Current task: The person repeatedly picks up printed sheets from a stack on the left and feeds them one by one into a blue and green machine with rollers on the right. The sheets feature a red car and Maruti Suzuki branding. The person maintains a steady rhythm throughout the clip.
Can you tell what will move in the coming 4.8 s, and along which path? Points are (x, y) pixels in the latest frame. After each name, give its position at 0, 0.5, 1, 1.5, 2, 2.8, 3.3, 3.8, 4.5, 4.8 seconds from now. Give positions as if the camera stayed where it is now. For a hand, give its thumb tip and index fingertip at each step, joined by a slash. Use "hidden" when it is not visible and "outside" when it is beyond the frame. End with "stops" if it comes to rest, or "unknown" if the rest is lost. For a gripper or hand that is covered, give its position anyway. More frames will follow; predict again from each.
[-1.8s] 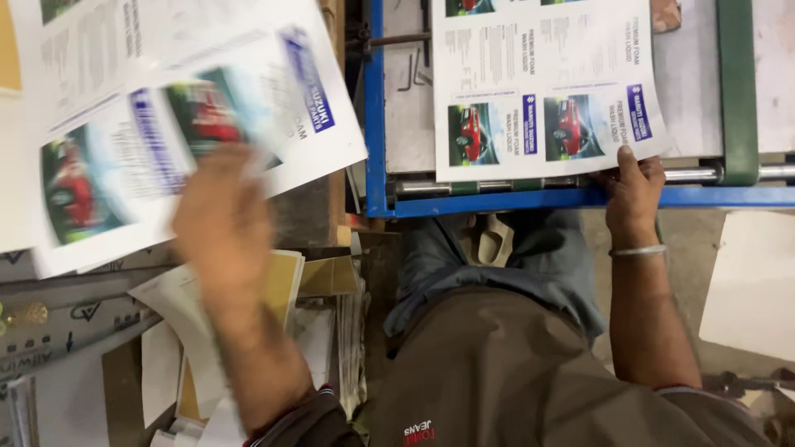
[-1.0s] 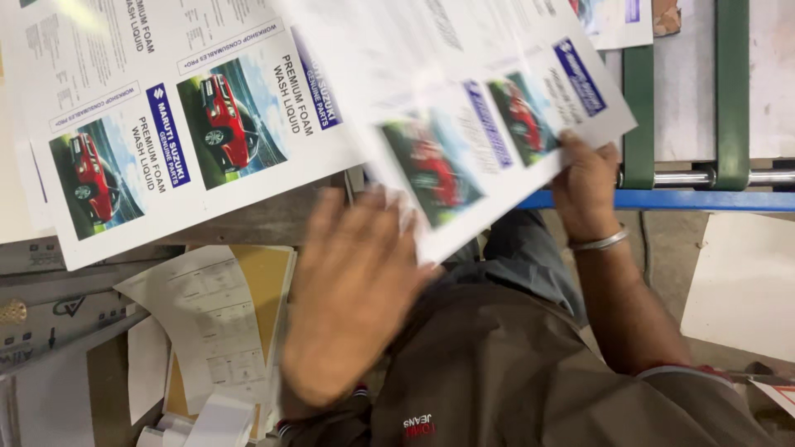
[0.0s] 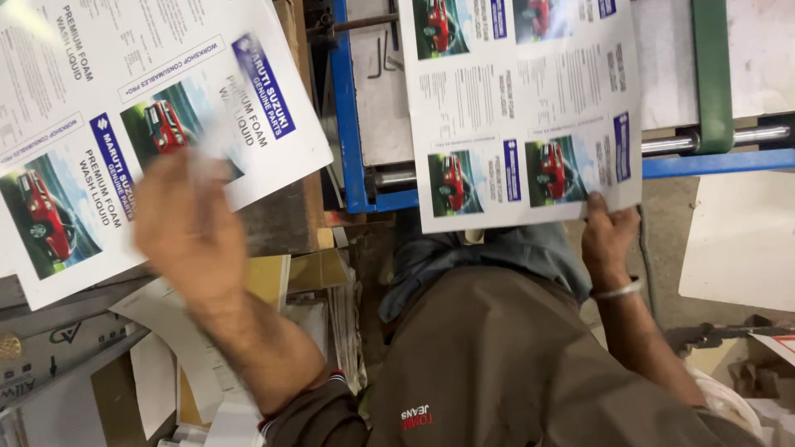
printed car label sheet: (522, 93) (519, 57) (578, 22) hidden hidden hidden hidden hidden hidden hidden
printed car label sheet: (130, 112) (128, 132) (335, 83) (549, 67) (523, 105) (518, 47) (518, 47) hidden hidden hidden
printed car label sheet: hidden hidden (60, 136) (116, 115) (114, 106) (45, 137) (409, 87) (556, 63) (518, 74) (524, 51)
printed car label sheet: hidden hidden hidden hidden hidden (227, 106) (227, 106) (95, 114) (119, 110) (50, 117)
left hand: (213, 169)/(199, 153) (250, 197)/(238, 169) (475, 229)/(460, 179) (244, 171)/(230, 179) (234, 180)/(211, 167) (158, 183)/(165, 169) (367, 258)/(342, 218) (209, 165)/(197, 181) (257, 177)/(223, 157) (106, 168)/(120, 171)
right hand: (594, 197)/(601, 180) (572, 136)/(564, 130) (490, 135)/(488, 101) (618, 113)/(639, 100) (600, 210)/(614, 189) (532, 149)/(519, 136) (541, 114)/(540, 86) (632, 128)/(645, 109) (601, 150)/(610, 134) (592, 127)/(582, 122)

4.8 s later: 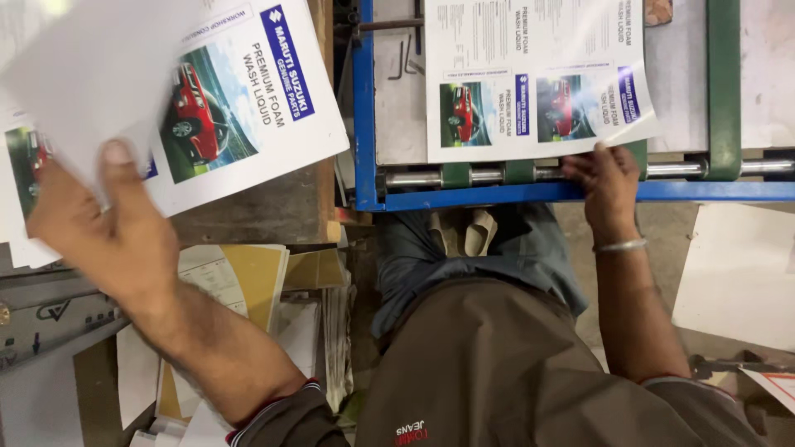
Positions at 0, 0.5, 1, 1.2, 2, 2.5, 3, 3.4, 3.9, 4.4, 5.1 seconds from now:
printed car label sheet: (537, 65) (592, 41) hidden hidden hidden hidden hidden hidden hidden hidden hidden
printed car label sheet: (81, 93) (340, 104) (550, 79) (558, 86) (536, 82) (544, 54) hidden hidden hidden hidden hidden
printed car label sheet: (242, 99) (242, 99) (147, 102) (124, 107) (147, 97) (236, 109) (478, 105) (571, 87) (530, 107) (540, 72) (621, 18)
printed car label sheet: hidden hidden hidden hidden hidden (50, 183) (50, 183) (144, 95) (152, 102) (136, 96) (453, 85)
left hand: (129, 146)/(141, 152) (468, 242)/(454, 183) (253, 162)/(247, 158) (227, 145)/(209, 166) (236, 161)/(224, 148) (348, 171)/(349, 138) (324, 185)/(296, 151) (246, 154)/(221, 172) (263, 163)/(238, 161) (199, 156)/(203, 137) (414, 256)/(399, 206)
right hand: (600, 142)/(590, 136) (500, 152)/(498, 116) (642, 115)/(651, 94) (642, 150)/(655, 128) (604, 138)/(612, 123) (514, 166)/(494, 131) (605, 124)/(613, 97) (652, 147)/(668, 124) (608, 208)/(613, 194) (560, 158)/(550, 151) (565, 126)/(576, 89)

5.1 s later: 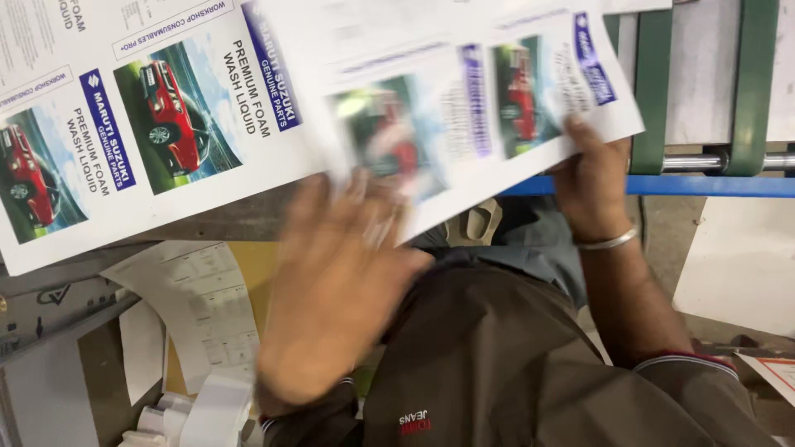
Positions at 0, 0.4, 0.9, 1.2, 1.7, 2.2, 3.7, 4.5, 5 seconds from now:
printed car label sheet: (453, 81) (582, 70) (543, 99) (551, 74) (544, 46) (544, 46) hidden hidden hidden
printed car label sheet: (137, 99) (127, 96) (127, 87) (90, 103) (34, 108) (412, 80) (549, 56) hidden hidden
printed car label sheet: hidden hidden hidden (257, 100) (257, 100) (257, 100) (120, 106) (476, 97) (578, 87)
left hand: (411, 262)/(395, 211) (247, 162)/(232, 162) (222, 178)/(203, 179) (213, 171)/(189, 156) (65, 179)/(80, 200) (427, 262)/(405, 207) (219, 193)/(212, 164) (366, 240)/(332, 192) (252, 232)/(241, 200)
right hand: (569, 121)/(582, 82) (645, 134)/(672, 108) (613, 207)/(628, 185) (618, 146)/(639, 125) (558, 140)/(545, 127) (564, 117)/(569, 82) (595, 126)/(584, 124) (597, 118)/(607, 89) (661, 175)/(672, 158)

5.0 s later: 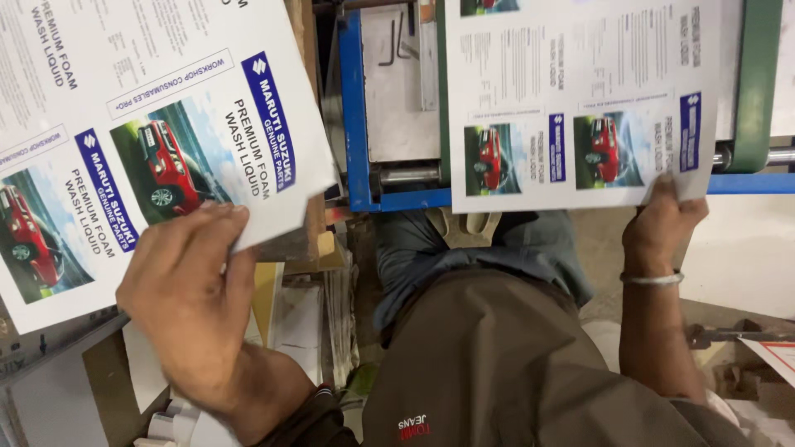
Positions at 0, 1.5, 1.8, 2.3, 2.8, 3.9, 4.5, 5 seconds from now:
printed car label sheet: (578, 87) (598, 5) hidden hidden hidden hidden hidden hidden
printed car label sheet: (143, 124) (312, 116) (505, 83) (592, 75) (558, 78) outside hidden hidden
printed car label sheet: hidden (34, 154) (34, 154) (128, 105) (129, 117) (80, 124) (381, 101) (564, 61)
printed car label sheet: hidden hidden hidden hidden hidden (272, 120) (272, 120) (137, 116)
left hand: (246, 243)/(234, 212) (467, 228)/(459, 171) (331, 233)/(290, 187) (249, 225)/(237, 201) (261, 240)/(236, 197) (147, 211)/(151, 209) (449, 361)/(438, 292) (264, 234)/(245, 194)
right hand: (661, 177)/(672, 159) (476, 167)/(472, 125) (595, 115)/(601, 86) (646, 167)/(666, 150) (614, 181)/(620, 165) (500, 118)/(481, 106) (569, 110)/(562, 85) (657, 143)/(661, 124)

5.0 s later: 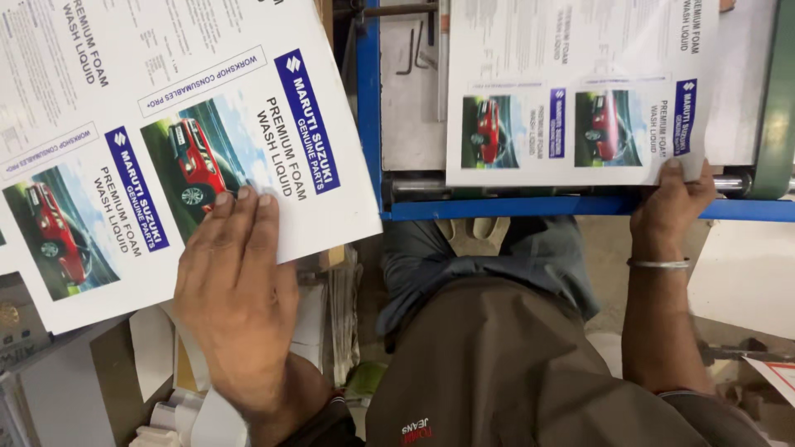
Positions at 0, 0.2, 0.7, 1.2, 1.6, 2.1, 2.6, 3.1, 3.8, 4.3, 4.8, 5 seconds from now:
printed car label sheet: (578, 77) (572, 66) (572, 3) hidden hidden hidden hidden hidden hidden hidden hidden hidden
printed car label sheet: (161, 124) (157, 118) (145, 109) (170, 96) (233, 114) (75, 99) (82, 95) (175, 126) (491, 77) (585, 76) (563, 54) (559, 16)
printed car label sheet: hidden hidden (336, 148) (362, 90) (438, 69) (570, 57) (552, 31) outside hidden hidden hidden hidden
printed car label sheet: hidden hidden hidden hidden hidden hidden hidden hidden (121, 109) (125, 80) (112, 85) (108, 77)
left hand: (278, 241)/(261, 202) (270, 245)/(261, 212) (267, 222)/(249, 218) (288, 220)/(263, 211) (339, 209)/(333, 188) (156, 176)/(135, 174) (199, 168)/(185, 174) (333, 211)/(318, 204) (202, 210)/(183, 222) (228, 186)/(210, 172) (226, 200)/(209, 186) (224, 199)/(209, 191)
right hand: (670, 160)/(673, 142) (666, 128)/(675, 113) (650, 14)/(633, 7) (537, 84)/(495, 61) (402, 160)/(395, 128) (645, 81)/(656, 63) (607, 46)/(617, 29) (541, 123)/(512, 97) (616, 88)/(623, 78) (638, 179)/(656, 162) (620, 131)/(620, 123) (621, 45)/(626, 41)

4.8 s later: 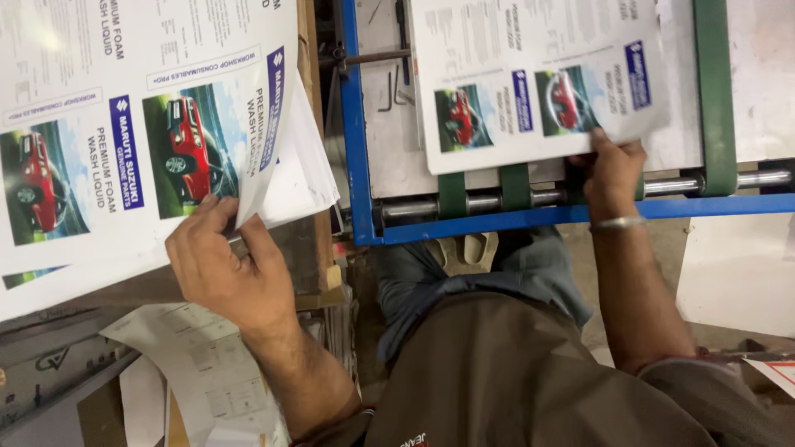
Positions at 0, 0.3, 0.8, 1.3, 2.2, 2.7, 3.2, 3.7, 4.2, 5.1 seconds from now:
printed car label sheet: (534, 68) (526, 36) outside hidden hidden hidden hidden hidden hidden hidden
printed car label sheet: (137, 118) (134, 111) (127, 57) (148, 57) (546, 21) outside outside hidden hidden hidden
printed car label sheet: hidden hidden hidden hidden (137, 71) (148, 68) (129, 52) (495, 34) (536, 37) outside
printed car label sheet: hidden hidden hidden hidden hidden hidden (261, 62) (261, 62) (154, 62) (118, 76)
left hand: (242, 216)/(227, 202) (240, 214)/(227, 207) (247, 192)/(230, 193) (243, 205)/(229, 173) (267, 221)/(241, 188) (251, 234)/(248, 223) (278, 183)/(260, 178) (366, 207)/(340, 182) (278, 204)/(258, 179) (246, 181)/(235, 174)
right hand: (596, 130)/(595, 124) (585, 55)/(589, 51) outside outside (615, 36)/(625, 28) outside (524, 73)/(498, 49) (600, 49)/(605, 31) (625, 92)/(630, 79) (520, 93)/(504, 74)

